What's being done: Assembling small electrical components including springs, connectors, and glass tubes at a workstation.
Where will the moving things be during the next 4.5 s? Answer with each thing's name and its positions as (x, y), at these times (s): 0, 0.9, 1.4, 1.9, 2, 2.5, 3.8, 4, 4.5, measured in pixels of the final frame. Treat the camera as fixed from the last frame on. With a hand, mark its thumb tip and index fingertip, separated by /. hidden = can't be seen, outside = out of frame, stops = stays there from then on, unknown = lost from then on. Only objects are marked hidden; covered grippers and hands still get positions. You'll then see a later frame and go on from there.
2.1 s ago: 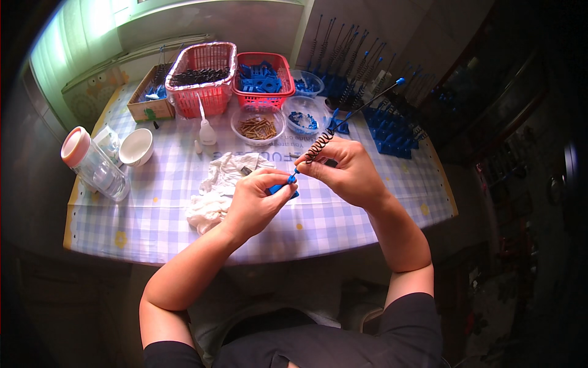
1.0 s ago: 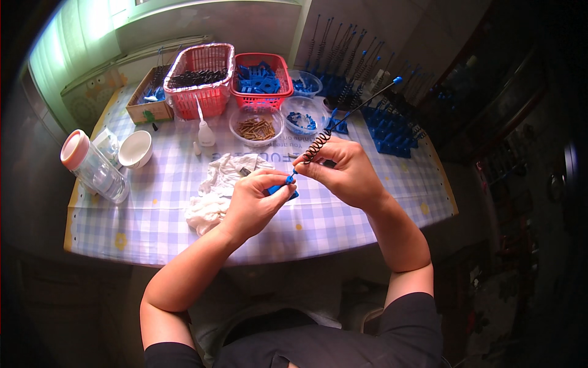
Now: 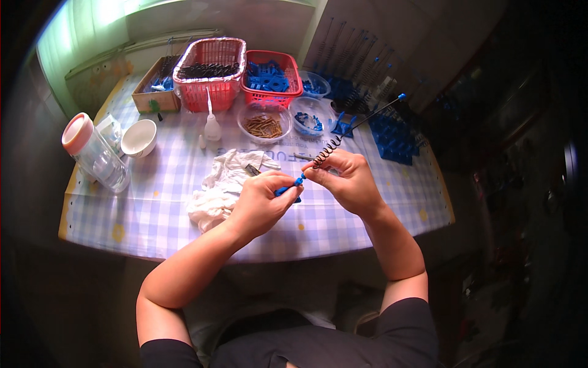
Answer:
black coiled spring rod with blue tip: (338, 139) (347, 141) (348, 141) (347, 142) (344, 142) (349, 142) (350, 143) (349, 142) (354, 146)
right hand: (307, 175)/(306, 169) (311, 173)/(307, 172) (311, 175)/(307, 173) (309, 177)/(305, 175) (309, 177)/(304, 175) (308, 181)/(302, 176) (308, 188)/(304, 181) (311, 185)/(304, 176) (312, 184)/(307, 177)

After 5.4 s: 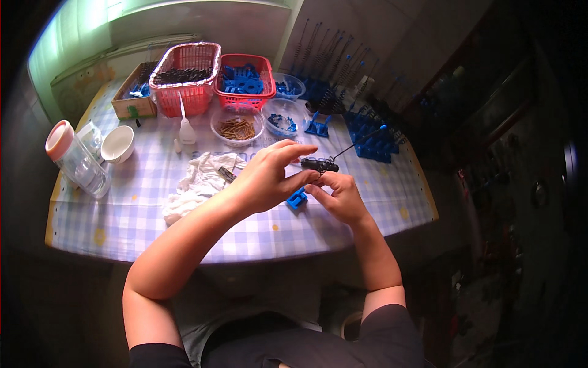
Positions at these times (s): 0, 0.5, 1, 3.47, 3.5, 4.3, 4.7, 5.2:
left hand: (312, 176)/(314, 152) (319, 182)/(323, 167) stops

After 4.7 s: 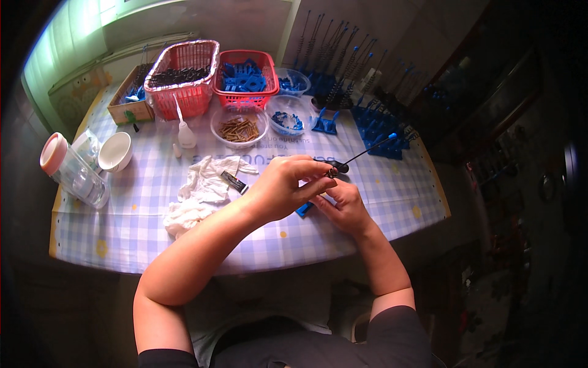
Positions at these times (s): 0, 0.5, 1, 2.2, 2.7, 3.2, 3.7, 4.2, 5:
black coiled spring rod with blue tip: (341, 166) (339, 164) (333, 165) (331, 166) (332, 166) (331, 165) (332, 165) (331, 165) (361, 149)
blue plastic base with connector: (304, 209) (303, 207) (302, 206) (302, 206) (302, 206) (303, 207) (303, 206) (303, 206) (310, 198)
left hand: (329, 184)/(331, 170) (325, 184)/(330, 169) (325, 184)/(327, 171) (320, 183)/(326, 171) (321, 182)/(327, 170) (321, 184)/(327, 171) (321, 184)/(325, 169) (320, 183)/(326, 170) (314, 191)/(308, 164)
right hand: (313, 199)/(310, 187) (313, 200)/(309, 185) (310, 199)/(309, 192) (308, 196)/(307, 189) (309, 196)/(308, 190) (309, 194)/(307, 187) (309, 195)/(306, 185) (308, 194)/(306, 186) (323, 182)/(319, 181)

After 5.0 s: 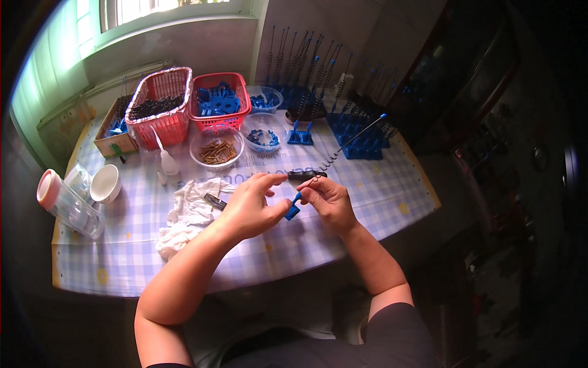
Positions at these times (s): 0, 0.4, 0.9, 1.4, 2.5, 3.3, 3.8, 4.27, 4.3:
black coiled spring rod with blue tip: (334, 156) (338, 153) (342, 157) (352, 164) (342, 159) (349, 165) (335, 150) (309, 175) (310, 175)
blue plastic base with connector: (291, 211) (292, 207) (291, 207) (285, 199) (294, 210) (291, 209) (295, 211) (289, 217) (289, 217)
left hand: (292, 203)/(285, 178) (299, 204)/(298, 201) (301, 204)/(298, 202) (295, 202)/(292, 195) (299, 204)/(299, 203) (300, 208)/(296, 205) (298, 205)/(297, 202) (296, 199)/(297, 176) (300, 199)/(299, 177)
right hand: (301, 194)/(298, 193) (310, 188)/(302, 187) (305, 199)/(300, 189) (314, 191)/(310, 182) (308, 199)/(303, 191) (306, 194)/(304, 193) (303, 197)/(300, 191) (295, 208)/(294, 200) (294, 208)/(293, 201)

